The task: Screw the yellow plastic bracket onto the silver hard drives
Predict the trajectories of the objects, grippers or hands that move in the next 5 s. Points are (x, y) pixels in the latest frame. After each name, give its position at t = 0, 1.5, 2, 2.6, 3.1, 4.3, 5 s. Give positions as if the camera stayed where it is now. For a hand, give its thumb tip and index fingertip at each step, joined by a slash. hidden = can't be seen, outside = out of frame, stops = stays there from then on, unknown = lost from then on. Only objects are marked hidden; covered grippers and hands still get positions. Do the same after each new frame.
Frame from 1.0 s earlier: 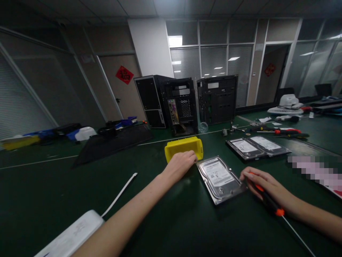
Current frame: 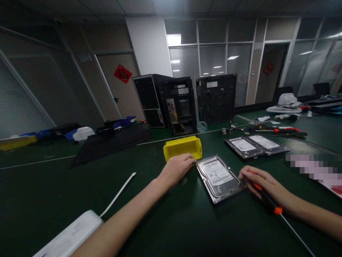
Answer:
orange and black screwdriver: (274, 206) (273, 206) (268, 201) (277, 198) (282, 211) (191, 134) (189, 143)
silver hard drive: (219, 178) (219, 178) (219, 178) (217, 176) (217, 184) (217, 192) (217, 192)
left hand: (194, 165)/(197, 163) (194, 170)/(198, 160) (192, 168)/(197, 158) (192, 168)/(197, 159) (192, 170)/(196, 163) (188, 173)/(193, 171) (190, 173)/(195, 169)
right hand: (247, 173)/(241, 179) (246, 173)/(240, 178) (241, 169)/(233, 164) (244, 173)/(233, 175) (246, 181)/(233, 181) (183, 125)/(181, 125) (185, 136)/(179, 135)

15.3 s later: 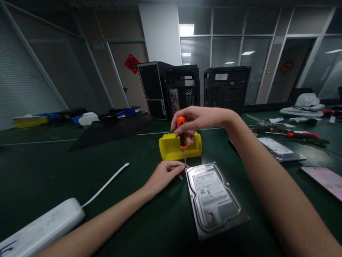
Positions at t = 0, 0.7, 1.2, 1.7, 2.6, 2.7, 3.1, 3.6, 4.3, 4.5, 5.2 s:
right hand: (179, 135)/(173, 133) (179, 137)/(173, 134) (177, 135)/(180, 130) (178, 122)/(179, 130) (175, 124)/(183, 133) (180, 128)/(181, 133) (170, 130)/(181, 134) (169, 128)/(172, 130) (165, 132)/(177, 133) (167, 131)/(176, 132) (168, 135)/(176, 134)

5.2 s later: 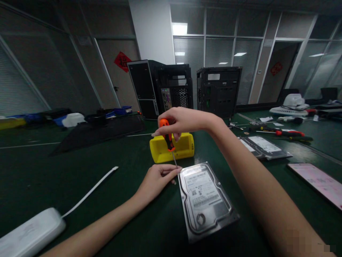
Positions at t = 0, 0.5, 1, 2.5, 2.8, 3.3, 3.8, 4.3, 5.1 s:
left hand: (181, 170)/(185, 170) (181, 170)/(185, 171) (181, 170)/(184, 169) (179, 167)/(183, 168) (179, 167)/(183, 168) (174, 161)/(182, 168) (169, 158)/(179, 167) (176, 166)/(181, 166) (181, 171)/(184, 172)
right hand: (157, 138)/(165, 136) (158, 137)/(160, 135) (157, 128)/(156, 132) (157, 141)/(160, 136) (160, 139)/(164, 133) (168, 129)/(167, 134) (160, 134)/(163, 134) stops

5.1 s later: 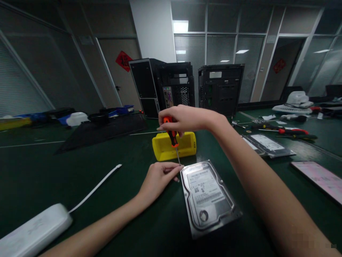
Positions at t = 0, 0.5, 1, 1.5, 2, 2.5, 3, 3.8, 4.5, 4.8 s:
right hand: (162, 131)/(164, 131) (159, 129)/(165, 131) (160, 132)/(163, 132) (161, 124)/(159, 129) (160, 127)/(161, 130) (159, 131)/(160, 131) (156, 130)/(155, 132) (155, 125)/(164, 133) (158, 130)/(168, 132) (158, 130)/(164, 132)

